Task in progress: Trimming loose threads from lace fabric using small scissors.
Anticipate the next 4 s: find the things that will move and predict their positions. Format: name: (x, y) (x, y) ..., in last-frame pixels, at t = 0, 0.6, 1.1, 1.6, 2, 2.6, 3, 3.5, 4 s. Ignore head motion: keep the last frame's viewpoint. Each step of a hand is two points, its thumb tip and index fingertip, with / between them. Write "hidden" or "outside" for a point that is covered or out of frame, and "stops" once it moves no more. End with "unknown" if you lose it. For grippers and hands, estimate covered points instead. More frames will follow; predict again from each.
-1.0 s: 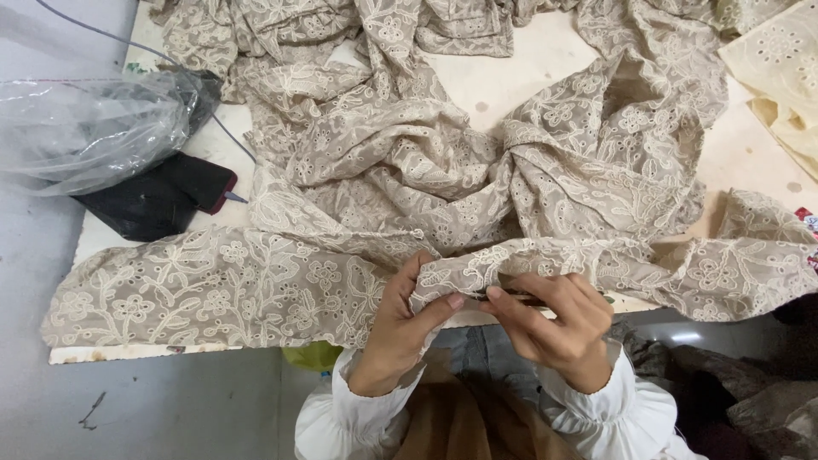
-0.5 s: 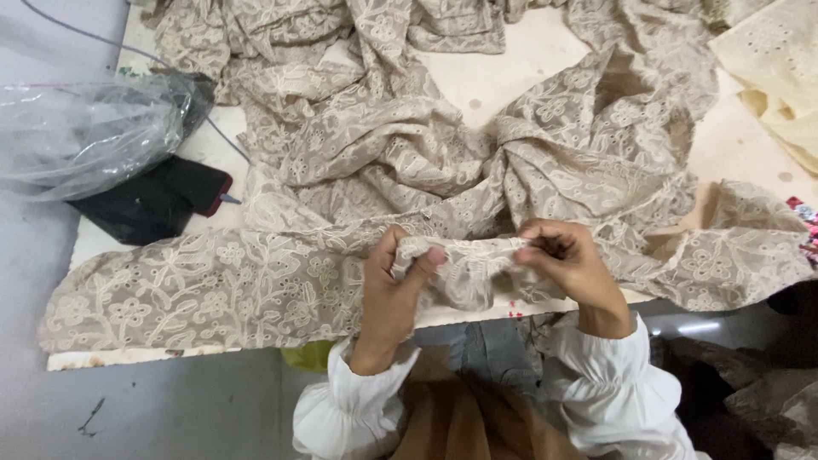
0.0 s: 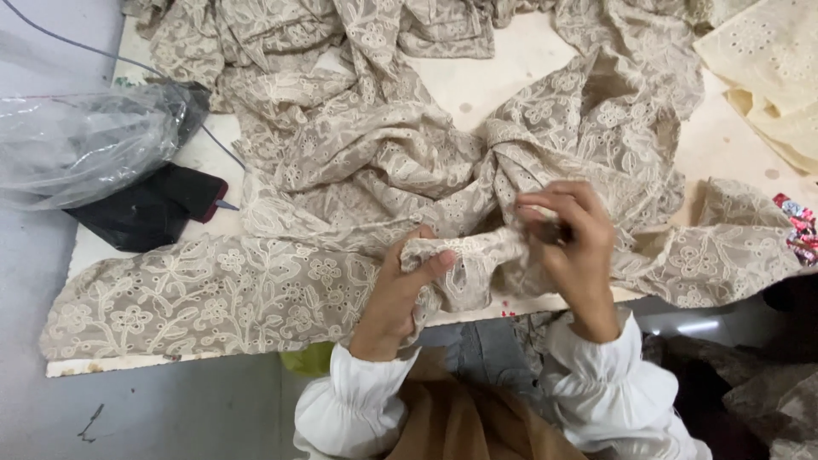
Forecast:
small dark thread scissors: (552, 230) (538, 297) (568, 337) (556, 272) (626, 257) (519, 273) (533, 253) (504, 280) (491, 275)
left hand: (474, 260)/(455, 257) (450, 260)/(446, 269) (440, 257)/(437, 262) (450, 259)/(444, 263) (394, 256)/(373, 262) (449, 285)/(429, 268) (439, 274)/(436, 261) (456, 277)/(451, 264) (451, 276)/(450, 263)
right hand: (512, 220)/(517, 217) (489, 265)/(492, 267) (521, 326)/(521, 327) (539, 270)/(520, 258) (590, 241)/(584, 253) (478, 275)/(477, 265) (493, 244)/(492, 230) (464, 268)/(458, 264) (471, 275)/(475, 257)

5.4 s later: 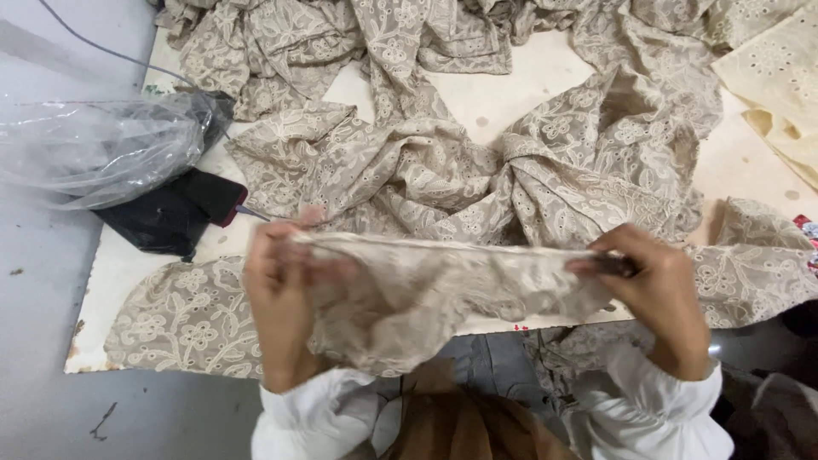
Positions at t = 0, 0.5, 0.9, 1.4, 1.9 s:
beige embroidered lace garment: (460, 230) (464, 199) (464, 212) (484, 210) (476, 157)
small dark thread scissors: (613, 266) (633, 260) (627, 286) (557, 261) (769, 249)
left hand: (306, 237)/(313, 239) (106, 180)/(83, 124) (235, 231)/(212, 224) (503, 234)/(508, 203) (366, 103)/(338, 76)
right hand: (580, 263)/(586, 258) (632, 241)/(618, 241) (589, 268)/(607, 268) (546, 264)/(535, 242) (720, 224)/(718, 226)

